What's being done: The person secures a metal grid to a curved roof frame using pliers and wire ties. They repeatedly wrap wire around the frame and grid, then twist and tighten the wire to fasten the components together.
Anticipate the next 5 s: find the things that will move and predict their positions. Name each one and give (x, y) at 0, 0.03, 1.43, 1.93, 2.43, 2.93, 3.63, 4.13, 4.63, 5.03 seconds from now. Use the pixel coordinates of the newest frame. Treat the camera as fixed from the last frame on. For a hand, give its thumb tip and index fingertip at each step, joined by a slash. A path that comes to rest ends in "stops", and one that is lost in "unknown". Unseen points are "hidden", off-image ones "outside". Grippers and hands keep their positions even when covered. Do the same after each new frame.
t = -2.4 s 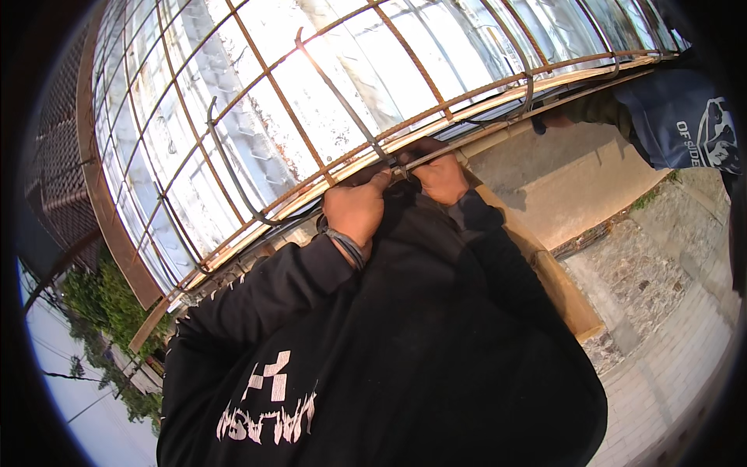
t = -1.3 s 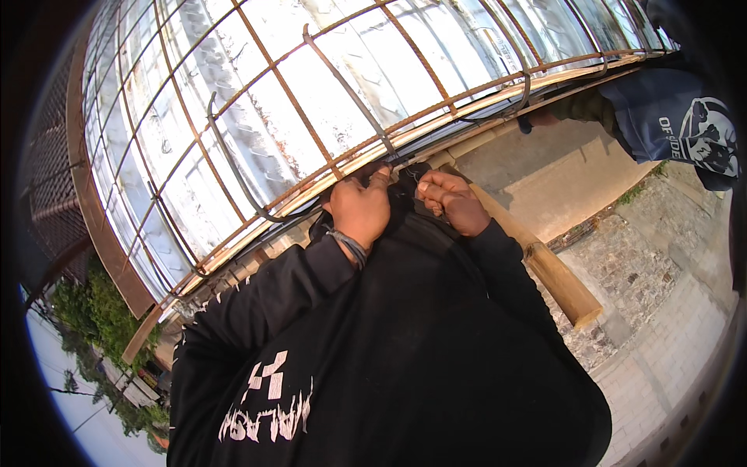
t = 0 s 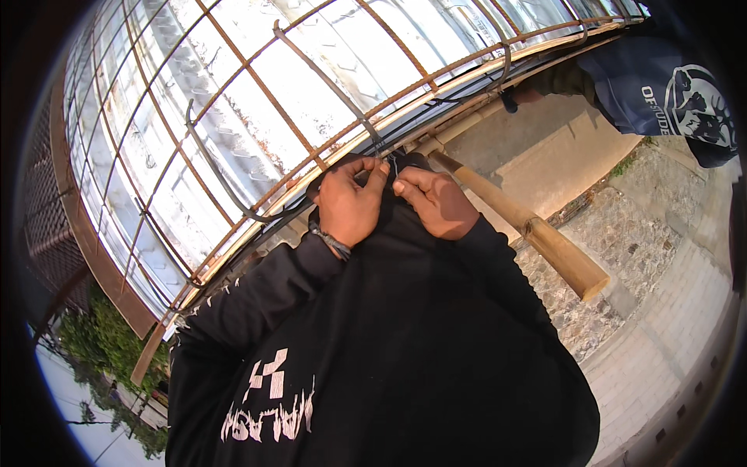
thin tie wire: (392, 167) (392, 167) (410, 176) (408, 150) (398, 153) (382, 161) (377, 168) (384, 165) (383, 176) (386, 174)
left hand: (386, 166)/(374, 170) (386, 167)/(373, 170) (391, 168)/(394, 163) (401, 159)/(410, 165) (382, 165)/(392, 177) (368, 172)/(366, 186) (359, 190)/(356, 196) (373, 192)/(370, 196) (379, 209)/(372, 182) (376, 207)/(374, 183)
right hand: (402, 178)/(406, 186) (397, 184)/(401, 192) (399, 147)/(385, 159) (412, 141)/(405, 144) (409, 148)/(404, 162) (404, 155)/(401, 168) (396, 154)/(394, 165) (386, 159)/(395, 167) (385, 165)/(394, 171) (380, 167)/(392, 164)

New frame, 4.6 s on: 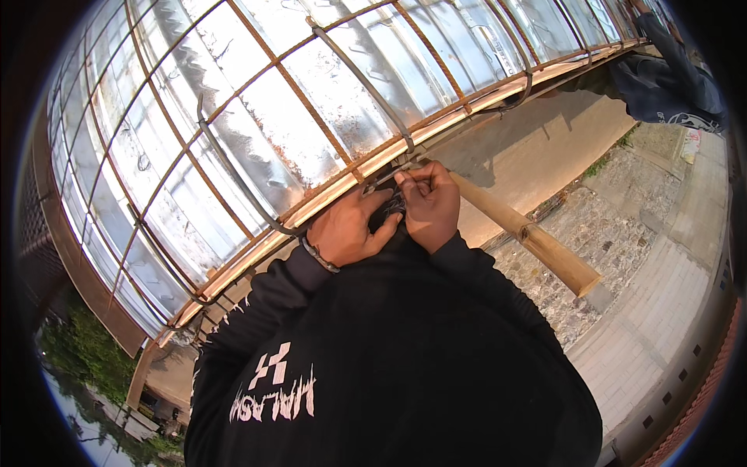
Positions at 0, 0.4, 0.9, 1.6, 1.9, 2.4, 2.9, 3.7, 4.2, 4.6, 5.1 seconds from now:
blue-handled pliers: outside outside outside outside outside outside outside outside outside (608, 127) (453, 219)
thin tie wire: (398, 187) (401, 185) (401, 195) (401, 198) (399, 173) (401, 170) (400, 169) (396, 167) hidden hidden hidden
left hand: (394, 219)/(386, 192) (393, 217)/(391, 194) (390, 212)/(390, 194) (400, 176)/(393, 177) (389, 183)/(381, 174) (393, 180)/(394, 162) (388, 179)/(394, 161) (394, 177)/(390, 161) stops
right hand: (400, 176)/(407, 182) (395, 177)/(405, 175) (400, 180)/(405, 178) (402, 199)/(399, 190) (392, 185)/(394, 176) (401, 177)/(400, 178) (410, 172)/(415, 164) (633, 88)/(617, 60) outside (564, 133)/(555, 124) (456, 237)/(438, 220)

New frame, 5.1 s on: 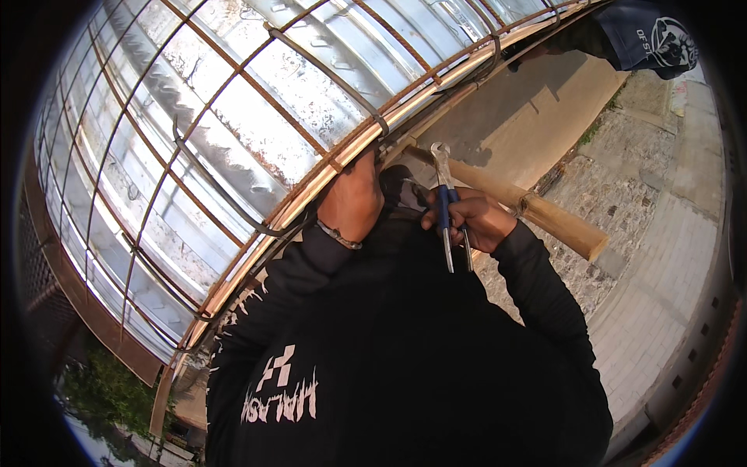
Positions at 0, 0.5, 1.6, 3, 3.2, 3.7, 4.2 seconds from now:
blue-handled pliers: (446, 198) (441, 197) (425, 194) (434, 189) (434, 186) (432, 187) (436, 182)
left hand: (379, 164)/(372, 146) (373, 177)/(374, 147) (379, 176)/(379, 146) (368, 193)/(380, 162) (368, 192)/(383, 176) (375, 213)/(381, 187) (403, 188)/(392, 185)
right hand: (452, 217)/(432, 202) (453, 220)/(427, 200) (454, 212)/(419, 205) (471, 208)/(423, 177) (475, 208)/(424, 165) (460, 202)/(417, 165) (466, 202)/(429, 162)

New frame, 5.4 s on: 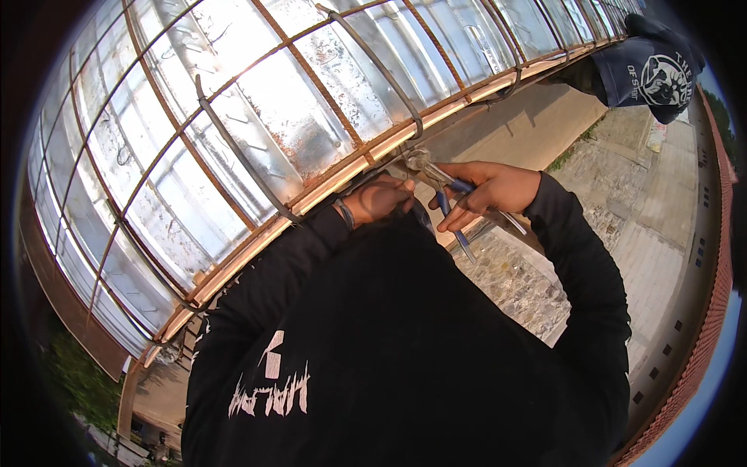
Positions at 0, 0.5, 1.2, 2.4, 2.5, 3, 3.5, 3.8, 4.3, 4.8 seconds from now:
blue-handled pliers: (449, 190) (442, 201) (424, 196) (433, 210) (428, 204) (439, 186) (442, 192) (442, 192) (446, 194) (448, 196)
thin tie wire: (404, 161) (400, 161) (403, 154) (410, 158) (406, 152) (460, 171) (456, 166) (447, 175) (410, 153) hidden
left hand: (419, 182)/(404, 212) (416, 180)/(404, 208) (411, 158)/(421, 172) (441, 187)/(448, 198) (443, 190)/(449, 193) (452, 196)/(450, 202) (456, 189)/(454, 190) (446, 159)/(449, 176) (450, 172)/(457, 190) (460, 180)/(472, 192)
right hand: (473, 208)/(429, 174) (447, 211)/(418, 173) (426, 220)/(437, 200) (464, 222)/(430, 229) (435, 221)/(410, 222) (450, 219)/(454, 210) (444, 203)/(453, 197) (447, 207)/(453, 187) (460, 217)/(459, 206) (482, 225)/(476, 215)

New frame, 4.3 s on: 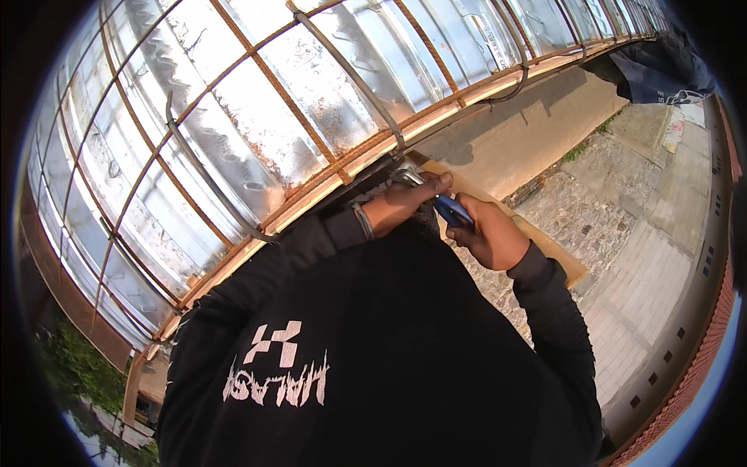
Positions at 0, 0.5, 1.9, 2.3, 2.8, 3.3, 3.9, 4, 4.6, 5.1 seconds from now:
blue-handled pliers: (441, 202) (441, 207) (432, 205) (432, 199) (440, 185) (438, 211) (447, 192) (448, 189) (445, 192) (427, 203)
thin tie wire: (399, 161) hidden (444, 187) (446, 187) (437, 202) (427, 218) (460, 176) (457, 167) (456, 171) (400, 164)
left hand: (446, 180)/(454, 197) (454, 192)/(469, 201) (439, 196)/(456, 174) (443, 191)/(446, 178) (454, 171)/(457, 176) (450, 180)/(453, 196) (458, 191)/(463, 193) (458, 193)/(461, 187) (456, 212)/(458, 195) (424, 214)/(428, 165)
right hand: (454, 227)/(454, 215) (476, 239)/(470, 229) (435, 236)/(432, 229) (442, 226)/(450, 216) (458, 196)/(464, 186) (454, 233)/(447, 233) (473, 211)/(477, 194) (472, 199)/(474, 182) (469, 210)/(469, 190) (423, 218)/(435, 219)

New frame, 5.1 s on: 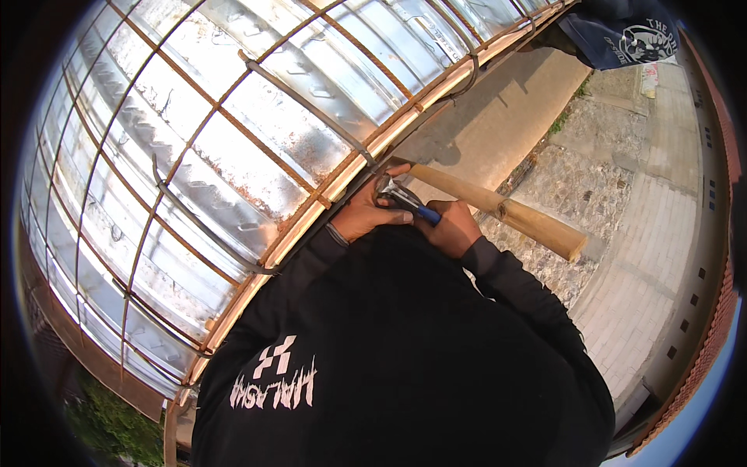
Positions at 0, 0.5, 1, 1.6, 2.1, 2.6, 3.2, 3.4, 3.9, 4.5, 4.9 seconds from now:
blue-handled pliers: (416, 205) (417, 210) (415, 208) (417, 207) (416, 207) (483, 230) outside outside outside outside outside
thin tie wire: (381, 175) (381, 178) (375, 174) (377, 174) (384, 188) (394, 206) (225, 190) (153, 188) (236, 455) (222, 330) (211, 330)
left hand: (413, 217)/(408, 170) (408, 209)/(409, 208) (395, 207)/(398, 209) (395, 210)/(396, 212) (397, 208)/(395, 209) (393, 226)/(396, 223) (160, 289)/(184, 267) (185, 231)/(167, 216) (208, 432)/(202, 430) (220, 341)/(215, 331) (209, 338)/(203, 328)
right hand: (415, 221)/(428, 219) (416, 226)/(412, 220) (424, 232)/(415, 226) (426, 227)/(412, 222) (416, 218)/(414, 226) (477, 248)/(453, 243) outside outside outside outside outside

